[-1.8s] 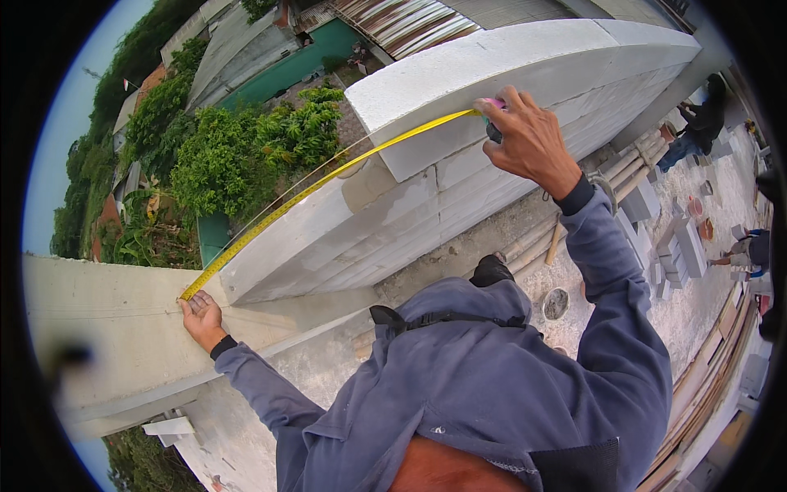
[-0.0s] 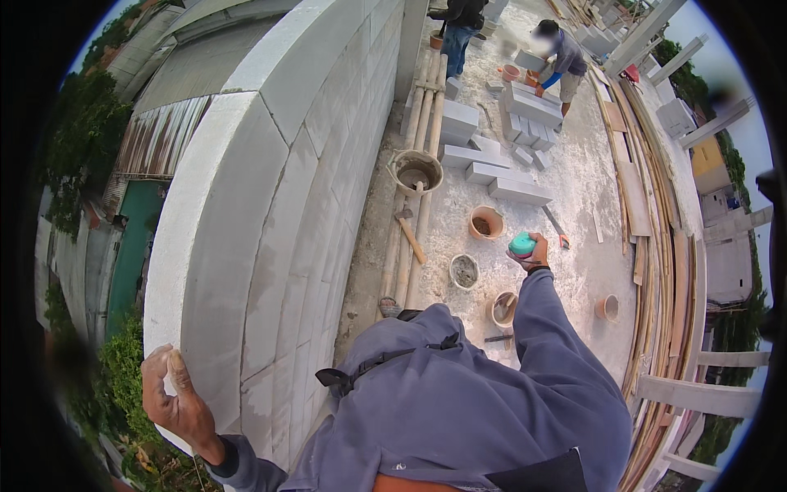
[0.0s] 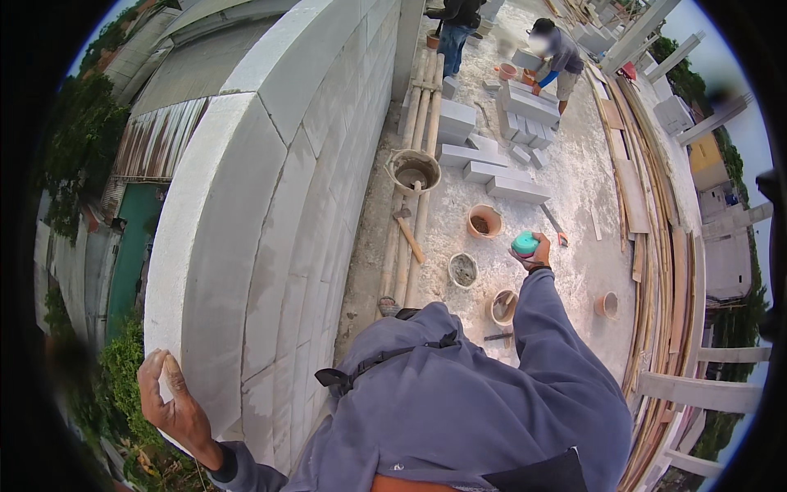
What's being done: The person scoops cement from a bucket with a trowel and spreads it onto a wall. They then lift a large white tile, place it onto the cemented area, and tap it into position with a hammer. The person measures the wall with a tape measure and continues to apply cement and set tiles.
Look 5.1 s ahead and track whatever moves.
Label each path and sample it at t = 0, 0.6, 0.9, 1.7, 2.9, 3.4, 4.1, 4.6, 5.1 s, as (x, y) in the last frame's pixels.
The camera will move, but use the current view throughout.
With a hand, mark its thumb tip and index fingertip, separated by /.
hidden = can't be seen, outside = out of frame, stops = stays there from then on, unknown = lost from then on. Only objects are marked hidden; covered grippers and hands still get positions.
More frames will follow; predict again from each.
teal tape measure: (525, 244) (557, 247) (539, 221) (549, 184) (548, 169) hidden hidden (546, 133) (549, 149)
left hand: (180, 356)/(168, 343) (193, 367)/(167, 353) (195, 363)/(164, 349) (215, 227)/(184, 212) (238, 179)/(207, 163) (240, 145)/(216, 150) (238, 146)/(214, 149) (229, 173)/(207, 163) (225, 179)/(204, 171)
right hand: (535, 233)/(528, 232) (567, 233)/(561, 237) (546, 209)/(544, 213) (556, 175)/(556, 178) (561, 158)/(556, 162) (369, 88)/(363, 93) (345, 87)/(341, 101) (530, 99)/(520, 107) (545, 124)/(533, 135)

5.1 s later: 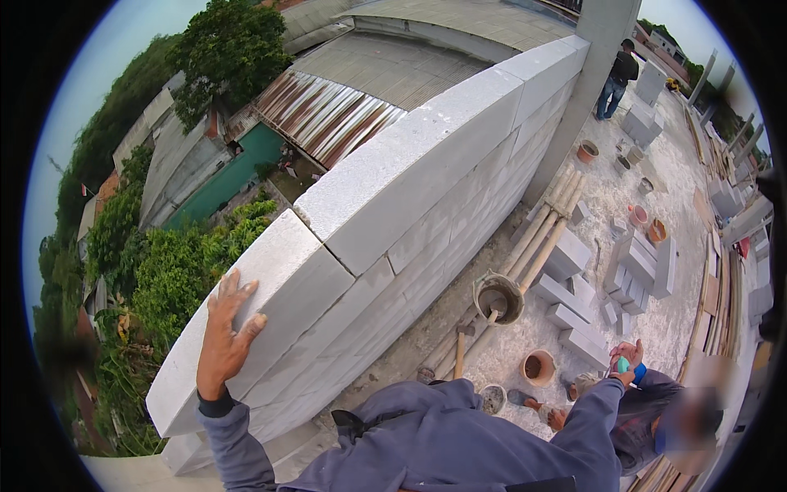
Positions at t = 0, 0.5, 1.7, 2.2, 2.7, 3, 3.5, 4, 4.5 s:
left hand: (264, 320)/(253, 287) (267, 321)/(255, 287) outside outside outside outside outside outside outside
right hand: (635, 336)/(617, 341) (618, 345)/(603, 356) (319, 405)/(328, 403) (282, 437)/(287, 432) (293, 442)/(297, 435) (298, 448)/(302, 446) outside unknown

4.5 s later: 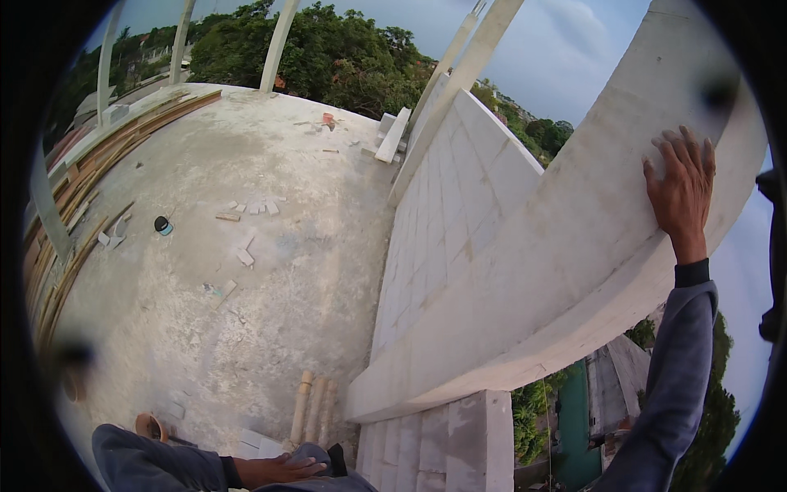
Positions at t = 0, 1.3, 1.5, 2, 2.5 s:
left hand: outside/(324, 478) (316, 487)/(346, 485) (320, 489)/(349, 488) outside/(347, 490) (316, 480)/(341, 468)
right hand: (654, 158)/(659, 140) (652, 159)/(656, 154) (648, 152)/(650, 145) (641, 156)/(642, 145) (439, 345)/(452, 337)

